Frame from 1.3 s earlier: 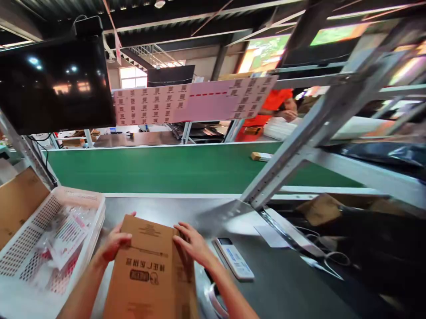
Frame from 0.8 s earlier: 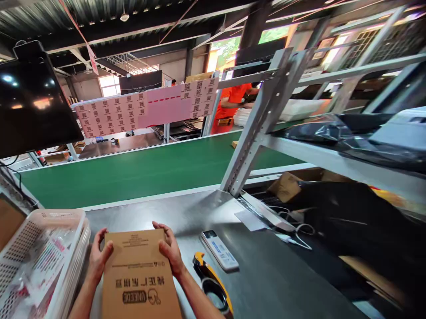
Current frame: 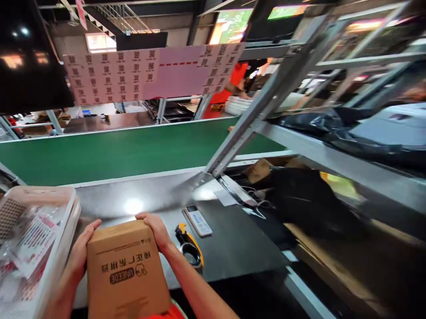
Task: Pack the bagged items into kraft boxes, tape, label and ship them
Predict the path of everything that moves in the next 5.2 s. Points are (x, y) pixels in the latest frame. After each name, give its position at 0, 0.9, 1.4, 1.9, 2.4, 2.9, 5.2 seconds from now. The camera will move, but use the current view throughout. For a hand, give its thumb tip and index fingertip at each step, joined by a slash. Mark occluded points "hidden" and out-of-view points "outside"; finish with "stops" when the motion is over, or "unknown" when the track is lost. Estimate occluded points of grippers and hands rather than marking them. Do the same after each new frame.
kraft cardboard box: (126, 270) (147, 264) (142, 264) (128, 267) (131, 268) (134, 268) (125, 248)
yellow tape dispenser: (189, 247) (189, 255) (152, 260) (155, 259) (155, 263) (146, 263) hidden
left hand: (94, 230)/(99, 223) (118, 258)/(124, 240) (119, 264)/(122, 241) (124, 247)/(134, 255) (103, 246)/(103, 254) (109, 253)/(112, 261) (93, 264)/(102, 258)
right hand: (145, 222)/(135, 222) (193, 253)/(194, 252) (169, 265)/(155, 252) (170, 268)/(153, 253) (169, 273)/(148, 258) (166, 270)/(142, 258) unknown

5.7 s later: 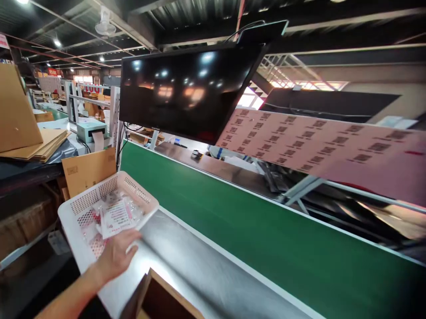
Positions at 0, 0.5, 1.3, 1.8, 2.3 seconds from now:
kraft cardboard box: (179, 304) (176, 296) outside (165, 308) (161, 289)
bunch of small clear bagged items: (100, 224) (100, 224) (100, 224) (100, 224) (116, 216)

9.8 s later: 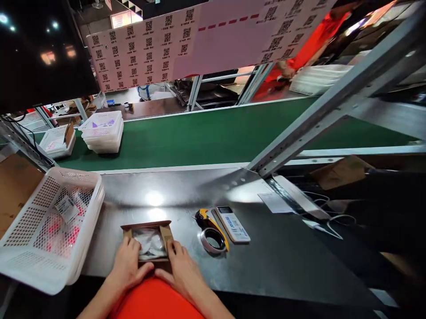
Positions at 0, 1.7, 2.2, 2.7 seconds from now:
kraft cardboard box: (148, 243) (160, 246) (154, 246) (149, 245)
yellow tape dispenser: (212, 233) hidden (162, 244) (158, 245)
left hand: (147, 259)/(139, 251) (145, 245)/(147, 231) (138, 236)/(145, 238) (143, 231)/(144, 240)

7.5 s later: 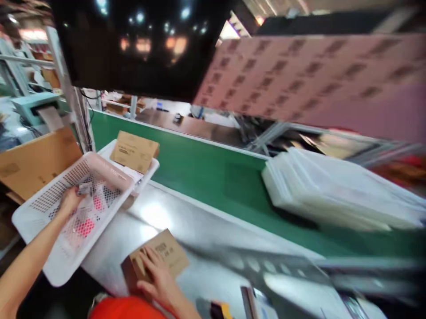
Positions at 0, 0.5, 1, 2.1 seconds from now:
kraft cardboard box: (156, 263) (170, 271) (175, 271) (175, 271)
white shipping label: hidden (94, 205) outside (165, 318)
right hand: (140, 276)/(140, 251) (162, 307)/(154, 286) (167, 289)/(161, 282) (169, 292)/(169, 299)

